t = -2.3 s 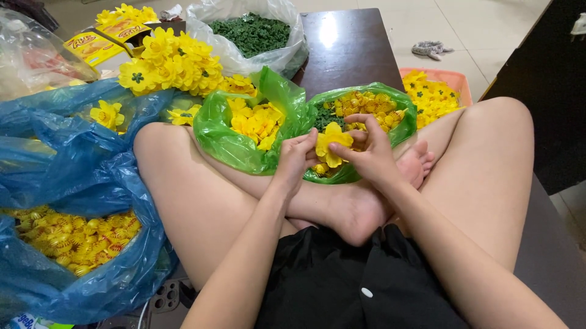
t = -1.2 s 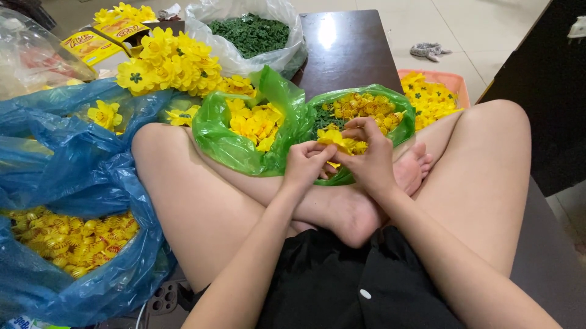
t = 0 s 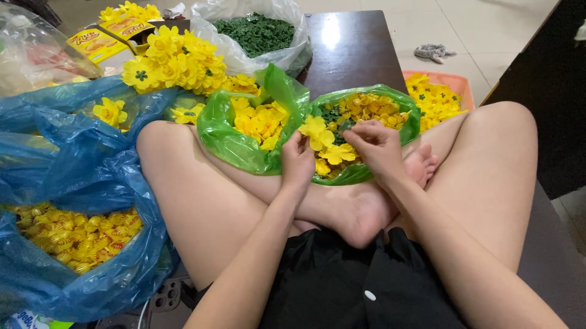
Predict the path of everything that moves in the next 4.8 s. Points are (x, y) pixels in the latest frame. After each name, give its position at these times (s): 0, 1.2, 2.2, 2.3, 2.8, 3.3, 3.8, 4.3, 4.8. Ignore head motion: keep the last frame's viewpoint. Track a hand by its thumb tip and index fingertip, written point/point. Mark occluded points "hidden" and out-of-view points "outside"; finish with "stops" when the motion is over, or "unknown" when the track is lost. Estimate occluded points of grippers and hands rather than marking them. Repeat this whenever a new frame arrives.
yellow artificial flower: (316, 133) (330, 142) (349, 137) (348, 139) (343, 146) (350, 141) (351, 141) (347, 144) (346, 155)
left hand: (313, 136)/(315, 128) (325, 145)/(325, 136) (345, 144)/(347, 156) (344, 148)/(351, 152) (342, 150)/(337, 151) (345, 161)/(341, 155) (349, 150)/(352, 160) (344, 149)/(341, 167) (341, 159)/(331, 168)
right hand: (344, 133)/(348, 133) (339, 143)/(342, 140) (357, 142)/(355, 137) (354, 142)/(352, 137) (349, 150)/(352, 140) (357, 146)/(355, 141) (357, 147)/(352, 138) (353, 143)/(350, 138) (358, 161)/(351, 155)

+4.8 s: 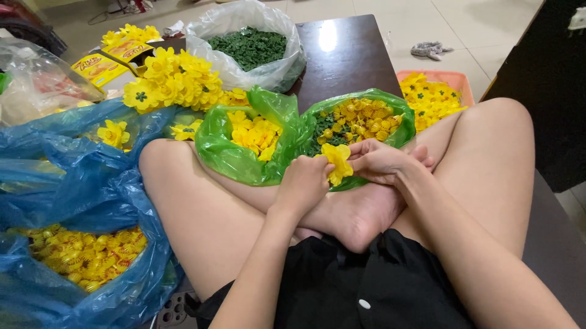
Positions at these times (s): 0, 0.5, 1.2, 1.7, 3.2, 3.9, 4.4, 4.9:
yellow artificial flower: (337, 162) (335, 158) (341, 140) (340, 155) hidden hidden hidden hidden
left hand: (331, 166)/(323, 176) (329, 167)/(336, 176) (327, 135)/(346, 160) (321, 145)/(322, 150) (244, 140)/(245, 140) (280, 172)/(307, 153) (289, 146)/(301, 137) (264, 138)/(254, 125)
right hand: (350, 167)/(343, 161) (354, 173)/(338, 155) (339, 152)/(338, 141) (336, 158)/(333, 149) (335, 158)/(332, 151) (329, 143)/(328, 134) (348, 136)/(350, 131) (342, 142)/(344, 136)

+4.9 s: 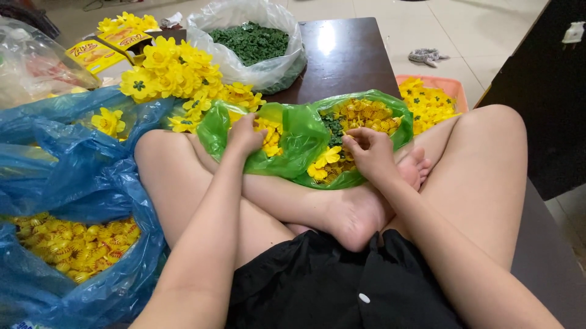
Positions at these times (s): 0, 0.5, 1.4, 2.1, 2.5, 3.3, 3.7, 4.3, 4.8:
small yellow petal layer: (317, 172) (317, 172) (317, 172) (325, 154) stops
large yellow petal layer: (328, 155) (328, 155) (328, 155) (350, 128) stops
left hand: (266, 132)/(256, 118) (269, 133)/(255, 114) (297, 163)/(296, 143) (320, 156)/(319, 149) (325, 140)/(323, 138) stops
right hand: (344, 138)/(347, 133) (338, 139)/(343, 136) (333, 160)/(332, 148) (354, 129)/(362, 117) (335, 150)/(332, 145) (327, 159)/(329, 146) stops

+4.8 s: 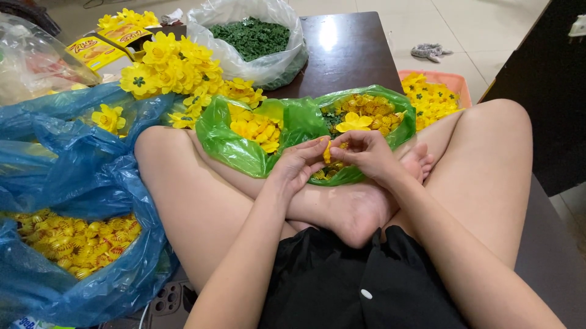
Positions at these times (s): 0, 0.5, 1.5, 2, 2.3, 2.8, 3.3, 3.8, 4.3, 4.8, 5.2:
small yellow petal layer: (328, 152) (328, 151) (343, 141) (330, 143) (330, 145) (331, 144) (332, 145) (338, 144) (373, 127) (359, 131) (359, 132)
large yellow petal layer: (354, 123) (354, 123) (354, 123) (354, 123) (354, 123) (354, 123) (354, 123) (354, 123) (356, 119) (330, 134) (335, 144)
left hand: (328, 141)/(326, 139) (333, 147)/(326, 142) (336, 142)/(341, 137) (323, 143)/(319, 139) (324, 143)/(323, 140) (327, 144)/(327, 139) (327, 145)/(330, 139) (327, 146)/(325, 138) (350, 147)/(353, 129) (321, 143)/(318, 135) (328, 133)/(319, 133)
right hand: (329, 153)/(331, 145) (334, 159)/(333, 153) (348, 136)/(347, 139) (334, 155)/(336, 141) (332, 157)/(335, 146) (331, 155)/(337, 144) (331, 154)/(339, 144) (329, 154)/(328, 139) (369, 125)/(370, 115) (344, 138)/(353, 122) (344, 142)/(356, 126)

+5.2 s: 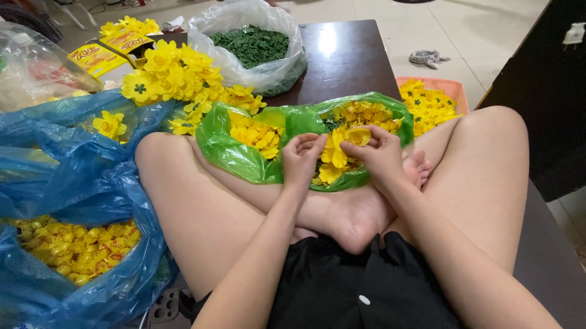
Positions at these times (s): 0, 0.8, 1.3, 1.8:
left hand: (327, 138)/(318, 138) (327, 154)/(322, 153) stops

